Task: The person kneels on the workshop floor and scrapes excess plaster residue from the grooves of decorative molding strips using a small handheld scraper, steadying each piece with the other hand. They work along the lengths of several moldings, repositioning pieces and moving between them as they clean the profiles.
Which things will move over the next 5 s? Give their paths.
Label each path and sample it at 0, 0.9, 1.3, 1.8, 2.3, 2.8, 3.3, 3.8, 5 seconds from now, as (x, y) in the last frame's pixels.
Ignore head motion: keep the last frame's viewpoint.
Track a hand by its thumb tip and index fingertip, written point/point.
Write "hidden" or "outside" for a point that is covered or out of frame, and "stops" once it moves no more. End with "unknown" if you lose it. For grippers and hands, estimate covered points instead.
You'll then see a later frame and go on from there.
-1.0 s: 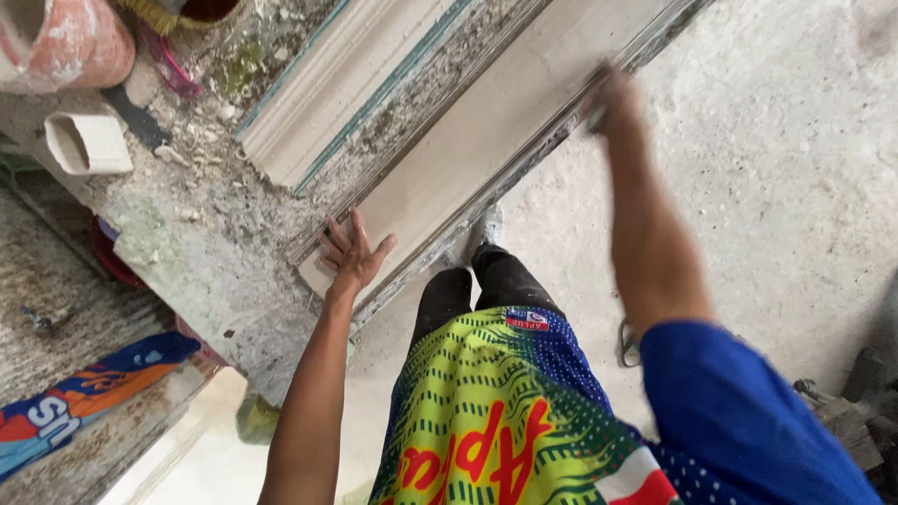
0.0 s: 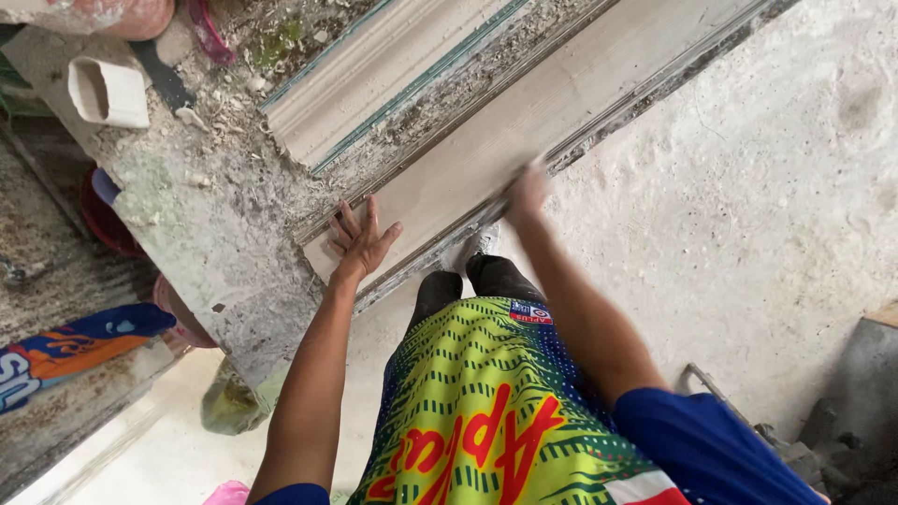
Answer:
small metal scraper: (525, 177) (546, 158) (700, 63) (584, 130) (601, 122) (721, 41) outside (696, 52) outside
left hand: (403, 229)/(368, 195) (420, 208)/(375, 174) (529, 152)/(490, 112) (518, 153)/(482, 115) (520, 148)/(486, 113) (523, 146)/(489, 112) (637, 44)/outside (656, 36)/outside outside
right hand: (533, 158)/(527, 161) (552, 139)/(539, 146) (731, 3)/(712, 18) (599, 114)/(582, 122) (625, 88)/(623, 86) outside/(709, 11) outside (727, 12)/(700, 30) outside

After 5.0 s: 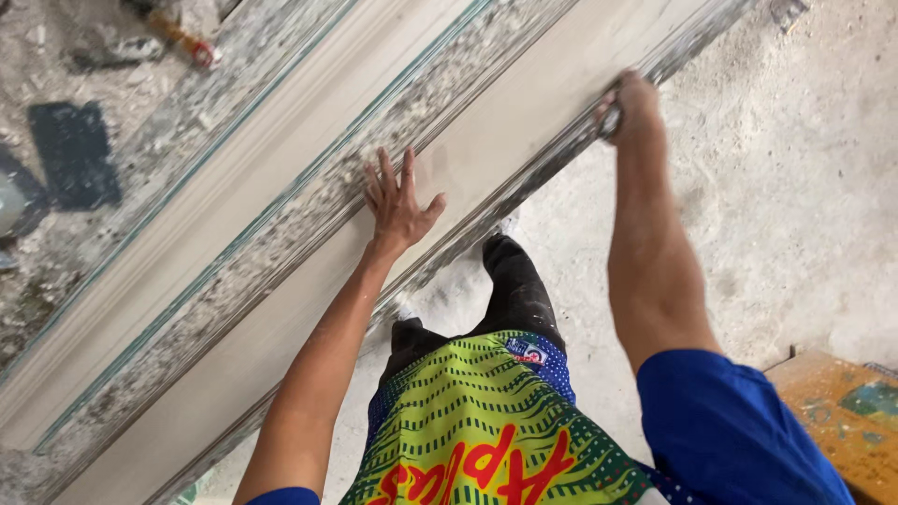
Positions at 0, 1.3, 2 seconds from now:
small metal scraper: (610, 115) (545, 150) outside
left hand: (449, 197)/(409, 142) (492, 166)/(455, 118) (660, 27)/outside
right hand: (622, 61)/(608, 76) (543, 140)/(534, 143) outside

